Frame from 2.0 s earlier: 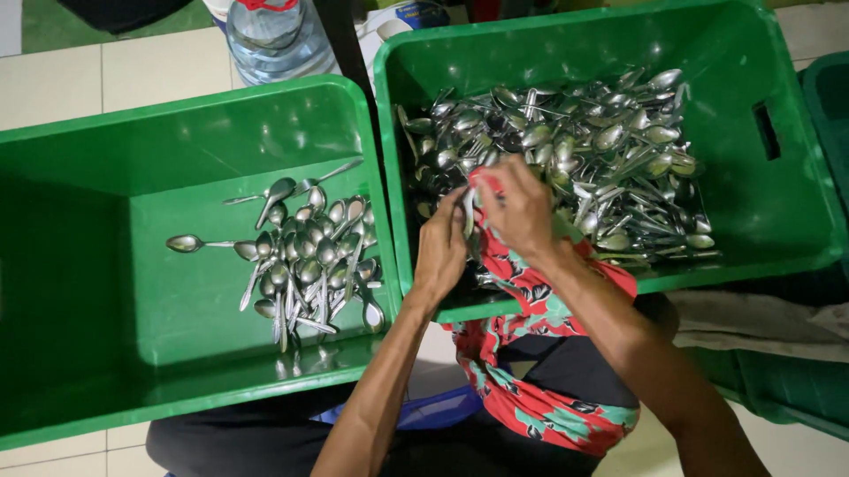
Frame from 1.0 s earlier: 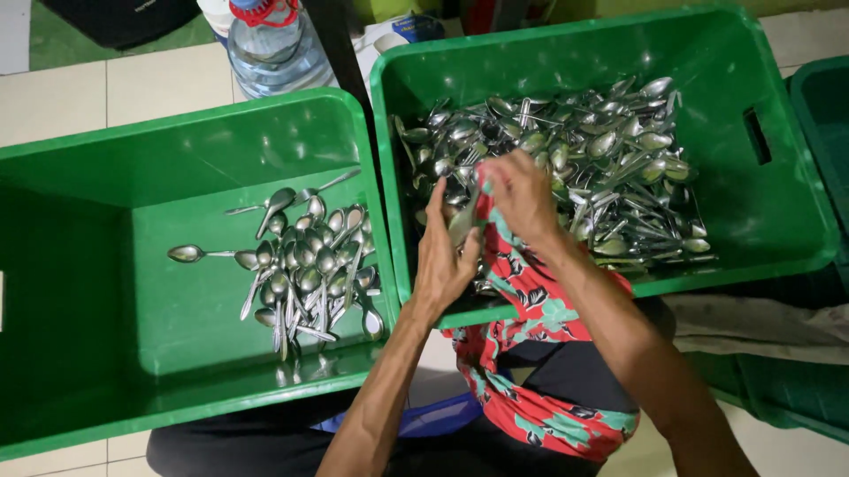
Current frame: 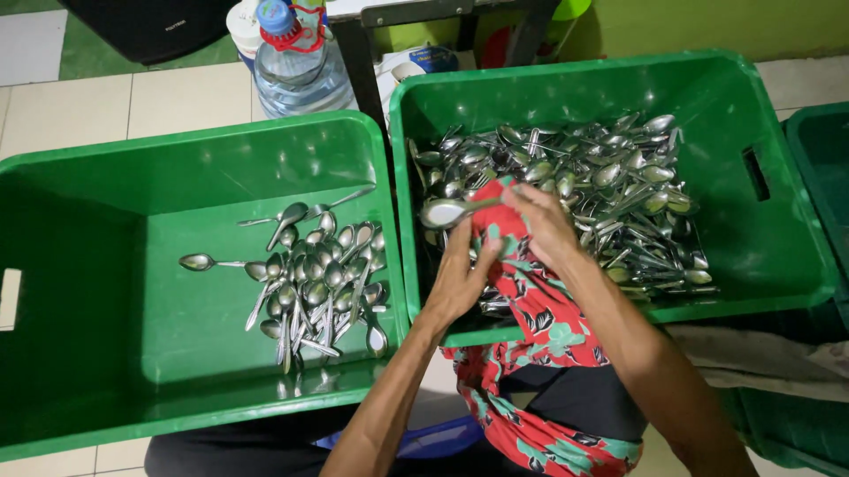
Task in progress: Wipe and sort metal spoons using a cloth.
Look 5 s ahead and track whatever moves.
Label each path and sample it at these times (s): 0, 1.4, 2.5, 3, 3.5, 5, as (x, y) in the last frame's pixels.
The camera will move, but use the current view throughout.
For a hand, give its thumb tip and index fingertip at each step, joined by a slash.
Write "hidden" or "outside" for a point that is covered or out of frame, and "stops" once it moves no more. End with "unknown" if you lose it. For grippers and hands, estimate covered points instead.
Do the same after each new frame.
red floral cloth: (537, 307) (533, 286) (548, 275) (579, 269) (577, 253) (551, 325)
metal spoon: (464, 208) hidden (340, 207) stops
left hand: (507, 237)/(484, 206) (414, 209)/(395, 192) (526, 177)/(533, 178) (453, 197)/(455, 190) (432, 185)/(432, 166) (459, 222)/(460, 225)
right hand: (508, 191)/(499, 192) (538, 169)/(533, 159) (552, 187)/(550, 177) (661, 155)/(675, 159) (672, 150)/(656, 151) (488, 203)/(476, 182)

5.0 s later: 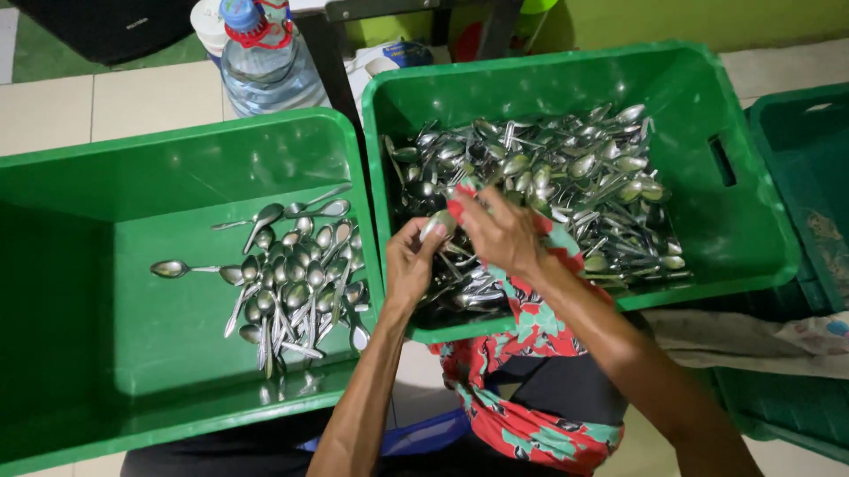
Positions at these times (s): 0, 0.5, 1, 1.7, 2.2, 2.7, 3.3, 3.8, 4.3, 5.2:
red floral cloth: (537, 325) (536, 309) (526, 302) (519, 317) (533, 275) (523, 320) (524, 317) (535, 305) (540, 328) (527, 324)
metal spoon: (454, 212) (469, 193) (467, 190) (465, 223) (458, 213) (419, 199) (459, 165) (436, 168) (458, 220) (456, 224)
left hand: (444, 226)/(445, 228) (437, 223)/(440, 223) (439, 223)/(443, 221) (464, 238)/(461, 243) (456, 241)/(446, 244) (418, 195)/(422, 198) (483, 194)/(483, 179) (428, 183)/(452, 202) (456, 242)/(466, 256) (447, 238)/(459, 252)
right hand: (473, 205)/(460, 185) (532, 176)/(524, 178) (525, 183)/(511, 185) (493, 196)/(488, 196) (563, 146)/(558, 157) (460, 241)/(470, 237) (488, 209)/(487, 214) (529, 184)/(529, 160) (472, 205)/(469, 201) (474, 201)/(476, 193)

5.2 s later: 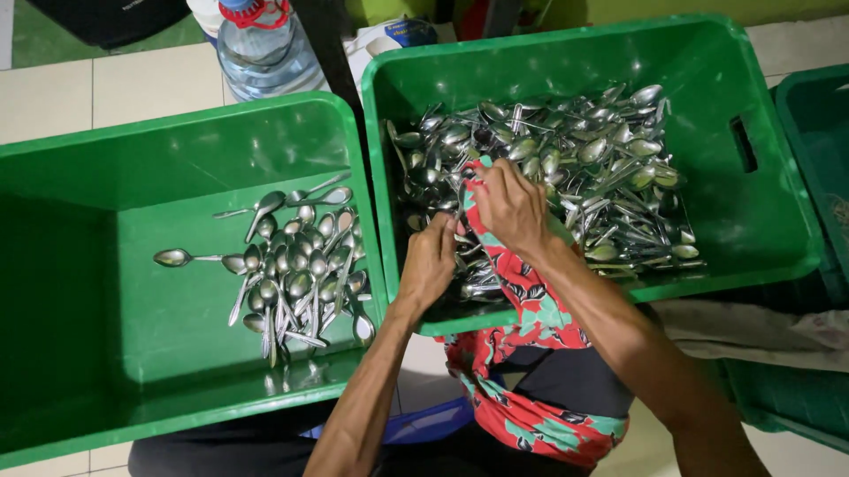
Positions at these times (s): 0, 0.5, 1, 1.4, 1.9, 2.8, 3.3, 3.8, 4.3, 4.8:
red floral cloth: (533, 311) (528, 284) (540, 296) (536, 296) (523, 295) (508, 305) (516, 312) (525, 318) (525, 327) (530, 276)
metal spoon: (460, 209) (462, 194) (503, 215) (503, 207) (456, 170) (426, 194) (424, 159) (445, 206) (447, 224) (270, 252)
left hand: (451, 224)/(463, 238) (448, 222)/(469, 232) (517, 251)/(518, 223) (485, 224)/(489, 244) (458, 220)/(474, 250) (399, 136)/(427, 172) (434, 162)/(457, 161) (441, 220)/(459, 241) (447, 238)/(455, 232) (273, 284)/(277, 284)
right hand: (478, 186)/(480, 178) (527, 150)/(523, 146) (505, 163)/(513, 163) (528, 153)/(541, 155) (513, 155)/(494, 174) (446, 220)/(447, 224) (457, 204)/(443, 206) (449, 201)/(453, 194) (452, 209)/(449, 204) (546, 149)/(570, 129)

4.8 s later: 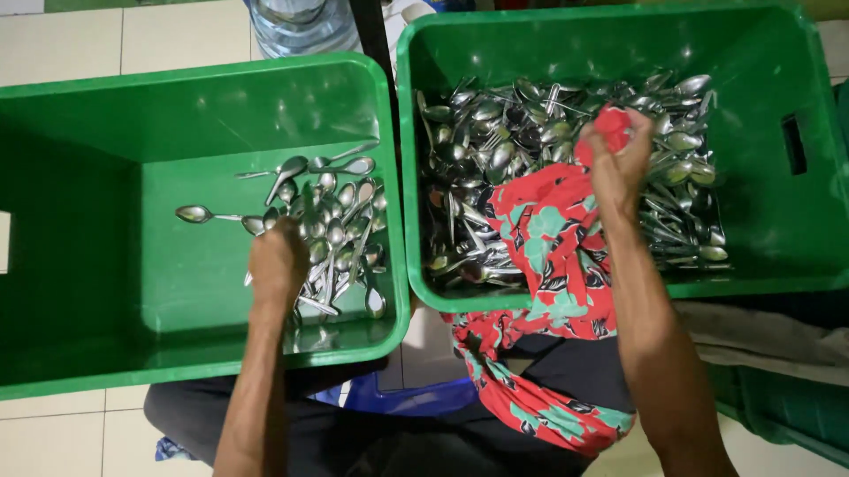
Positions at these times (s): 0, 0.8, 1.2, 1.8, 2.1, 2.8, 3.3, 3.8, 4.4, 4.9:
red floral cloth: (554, 265) (558, 259) (555, 244) (554, 256) (553, 268) (547, 290) (547, 292) (546, 291) (543, 287) (541, 273)
metal spoon: (295, 215) (249, 197) stops
metal spoon: hidden hidden hidden (472, 136) (491, 153) (489, 188) (493, 192) (485, 177) (493, 192) (498, 175)
left hand: (296, 248)/(299, 248) (468, 213)/(466, 204) (462, 207)/(456, 201) (474, 179)/(472, 159) (467, 190)/(485, 198) (475, 208)/(481, 225) (477, 207)/(482, 224) (464, 207)/(472, 212) (481, 213)/(482, 219) (476, 206)/(482, 210)
right hand: (589, 136)/(616, 116) (588, 139)/(598, 130) (586, 142)/(593, 135) (607, 131)/(616, 132) (574, 131)/(572, 124) (511, 164)/(518, 163) (515, 157)/(522, 161) (511, 167)/(504, 152) (525, 155)/(521, 146) (557, 138)/(550, 133)

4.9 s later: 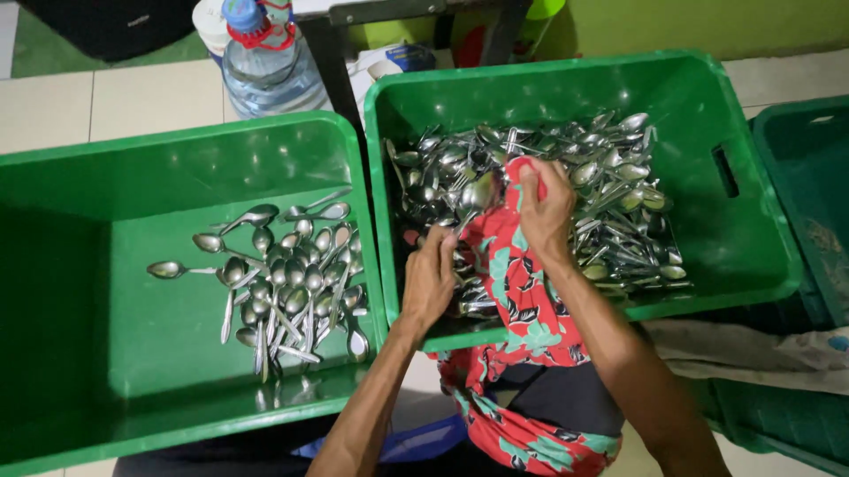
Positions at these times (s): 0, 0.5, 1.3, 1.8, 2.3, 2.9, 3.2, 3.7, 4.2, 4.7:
red floral cloth: (520, 298) (517, 309) (510, 305) (512, 304) (508, 310) (513, 315) (518, 317) (515, 309) (515, 310) (516, 328)
metal spoon: (471, 209) (446, 192) (485, 180) (460, 194) (420, 196) (424, 177) (400, 180) (414, 173) (458, 202) (454, 201)
left hand: (453, 239)/(458, 243) (442, 233)/(448, 230) (480, 244)/(454, 200) (442, 177)/(443, 161) (366, 112)/(406, 138) (385, 119)/(408, 140) (352, 114)/(377, 133) (410, 167)/(430, 165) (443, 232)/(450, 214) (441, 211)/(452, 187)
right hand: (522, 172)/(515, 167) (474, 191)/(476, 182) (486, 187)/(490, 173) (474, 210)/(467, 191) (456, 232)/(446, 222) (438, 224)/(422, 214) (438, 231)/(426, 220) (494, 201)/(497, 191) (488, 181)/(480, 165) (465, 201)/(462, 183)

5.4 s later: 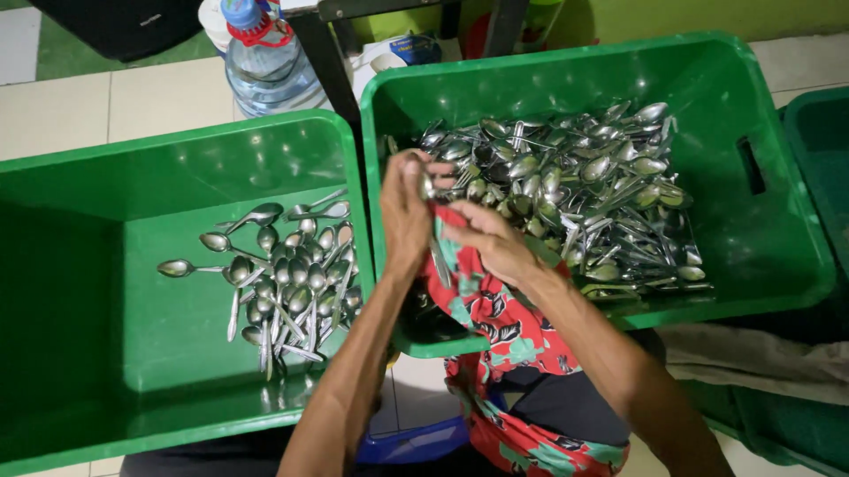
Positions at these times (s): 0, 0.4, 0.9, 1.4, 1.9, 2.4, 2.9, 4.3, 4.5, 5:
red floral cloth: (511, 325) (542, 297) (548, 249) (545, 225) (566, 245) (686, 299) (736, 304) (591, 320) (579, 314) (583, 305)
metal spoon: (431, 219) (280, 186) hidden hidden hidden hidden hidden hidden hidden hidden
metal spoon: hidden hidden hidden hidden hidden hidden hidden (450, 164) (464, 191) (474, 205)
left hand: (408, 162)/(429, 155) (292, 177)/(300, 175) (526, 199)/(538, 172) (463, 149)/(474, 172) (531, 126)/(548, 159) (691, 401)/(667, 272) (695, 321)/(695, 327) (446, 218)/(451, 218) (453, 215)/(457, 218) (457, 219)/(465, 233)
right hand: (448, 238)/(438, 227) (525, 192)/(508, 186) (600, 77)/(577, 74) (693, 135)/(666, 101) (712, 244)/(634, 177) unknown

